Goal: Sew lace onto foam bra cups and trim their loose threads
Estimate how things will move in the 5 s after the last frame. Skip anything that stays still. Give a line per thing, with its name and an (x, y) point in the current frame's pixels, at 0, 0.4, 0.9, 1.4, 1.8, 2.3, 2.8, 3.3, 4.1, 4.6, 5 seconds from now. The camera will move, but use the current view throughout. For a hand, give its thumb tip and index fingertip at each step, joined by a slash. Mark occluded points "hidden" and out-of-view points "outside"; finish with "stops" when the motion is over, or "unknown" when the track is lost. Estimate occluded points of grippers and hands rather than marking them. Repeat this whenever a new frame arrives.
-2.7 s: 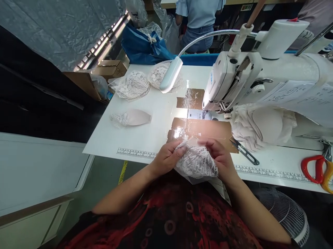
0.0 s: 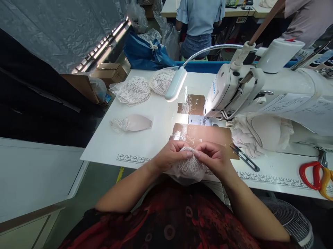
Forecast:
foam bra cup with white lace: (188, 165) (181, 117) (191, 126) (192, 133) (191, 125) (191, 119) (181, 122) (170, 127) (173, 124) (143, 120) (143, 120)
foam bra cup with white lace: (134, 123) (134, 123) (134, 123) (134, 123) (134, 123) (134, 123) (134, 123) (141, 143) (192, 163) (205, 148) (189, 157)
left hand: (194, 154)/(189, 156) (184, 122)/(180, 127) (205, 141)/(200, 146) (200, 130)/(204, 127) (199, 127)/(204, 123) (196, 125)/(202, 119) (187, 130)/(185, 115) (140, 140)/(133, 149) (188, 135)/(188, 128) (173, 157)/(174, 128) (174, 156)/(181, 157)
right hand: (193, 152)/(195, 156) (215, 140)/(212, 139) (208, 138)/(202, 138) (209, 133)/(202, 128) (209, 132)/(202, 126) (210, 134)/(201, 127) (207, 132)/(203, 128) (195, 145)/(196, 126) (196, 162)/(191, 156) (203, 172)/(200, 165) (205, 153)/(208, 155)

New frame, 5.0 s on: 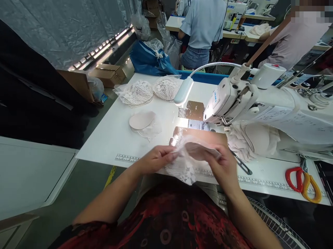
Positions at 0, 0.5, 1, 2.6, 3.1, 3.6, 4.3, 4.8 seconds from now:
foam bra cup with white lace: (190, 158) (190, 167) (188, 160) (193, 168) (198, 167) (199, 169) (189, 131) (190, 133)
left hand: (178, 155)/(183, 158) (185, 166)/(187, 162) (173, 145)/(174, 166) (201, 159)/(199, 163) (203, 157)/(201, 153) (210, 158)/(203, 159) (205, 141)/(199, 144) (200, 136)/(202, 134)
right hand: (206, 154)/(209, 156) (199, 157)/(202, 145) (203, 157)/(204, 161) (202, 157)/(203, 160) (213, 160)/(209, 155) (211, 157)/(206, 155) (211, 141)/(204, 140) (208, 141)/(200, 137)

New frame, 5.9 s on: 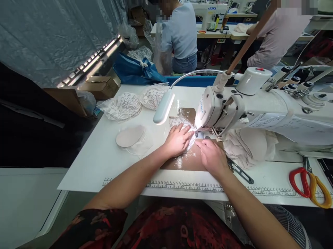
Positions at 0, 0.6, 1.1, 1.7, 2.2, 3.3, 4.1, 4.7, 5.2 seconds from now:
foam bra cup with white lace: (183, 133) (188, 170) (186, 166) (191, 167) (186, 160) (185, 150) (181, 147) stops
left hand: (188, 139)/(193, 132) (186, 151)/(191, 146) (184, 142)/(172, 137) (192, 163)/(196, 152) (191, 153)/(196, 140) (188, 149)/(187, 151) (190, 155)/(196, 155) (191, 156)/(197, 154) (187, 155)/(196, 149)
right hand: (204, 149)/(196, 143) (202, 155)/(194, 153) (204, 155)/(195, 154) (206, 155)/(197, 147) (206, 152)/(198, 147) (206, 153)/(197, 150) (206, 161)/(197, 157) (209, 158)/(198, 154) (206, 157)/(197, 154)

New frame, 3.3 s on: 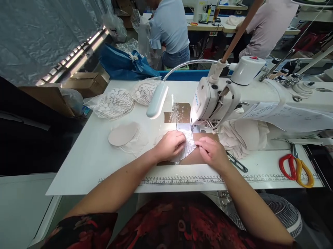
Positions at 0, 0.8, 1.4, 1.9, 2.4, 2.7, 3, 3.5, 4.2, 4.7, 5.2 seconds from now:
foam bra cup with white lace: (181, 145) (177, 142) (176, 142) (176, 142) (177, 138) (175, 130) (175, 129) (174, 124) (176, 127) (178, 144) (178, 145)
left hand: (185, 143)/(184, 146) (186, 150)/(193, 148) (187, 150)/(194, 148) (184, 149)/(192, 144) (184, 145)/(192, 141) (183, 137)/(191, 134) (185, 139)/(192, 137) (184, 133)/(192, 132) (183, 133)/(182, 131) (187, 141)/(184, 141) (187, 144)/(191, 136)
right hand: (202, 146)/(194, 144) (202, 154)/(193, 151) (206, 151)/(195, 148) (202, 151)/(194, 148) (200, 148)/(193, 147) (199, 142)/(192, 141) (199, 142)/(192, 139) (198, 139)/(190, 133) (201, 139)/(191, 135) stops

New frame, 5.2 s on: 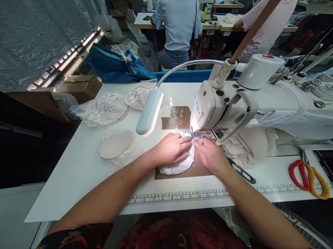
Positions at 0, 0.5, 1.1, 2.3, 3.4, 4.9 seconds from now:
foam bra cup with white lace: (177, 155) (178, 152) (178, 151) (177, 137) stops
left hand: (188, 154)/(192, 144) (190, 155)/(185, 155) (189, 152)/(193, 147) (188, 143)/(192, 138) (187, 150)/(193, 144) (188, 154)/(188, 150)
right hand: (201, 148)/(192, 143) (200, 154)/(191, 151) (200, 149)/(192, 143) (200, 147)/(192, 141) (200, 148)/(192, 141) (195, 152)/(191, 152)

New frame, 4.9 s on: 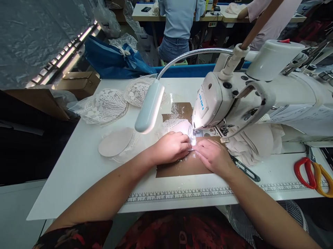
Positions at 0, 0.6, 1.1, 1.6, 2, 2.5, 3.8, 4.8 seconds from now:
foam bra cup with white lace: (118, 144) (118, 144) (118, 144) (118, 144) (118, 144) (118, 144) (187, 161) (178, 153)
foam bra cup with white lace: (177, 133) (179, 132) (178, 129) (177, 126) (176, 123) (170, 125) (161, 117) (161, 117)
left hand: (190, 152)/(190, 148) (190, 148)/(192, 144) (189, 149)/(191, 145) (189, 144)/(192, 139) (186, 137)/(187, 131) (173, 131)/(173, 123) (187, 138)/(191, 136) (186, 145)/(192, 137)
right hand: (197, 150)/(193, 149) (202, 146)/(193, 140) (203, 147)/(193, 142) (202, 146)/(193, 138) (202, 145)/(194, 139) (201, 147)/(194, 142) (198, 151)/(194, 144) (199, 144)/(195, 137)

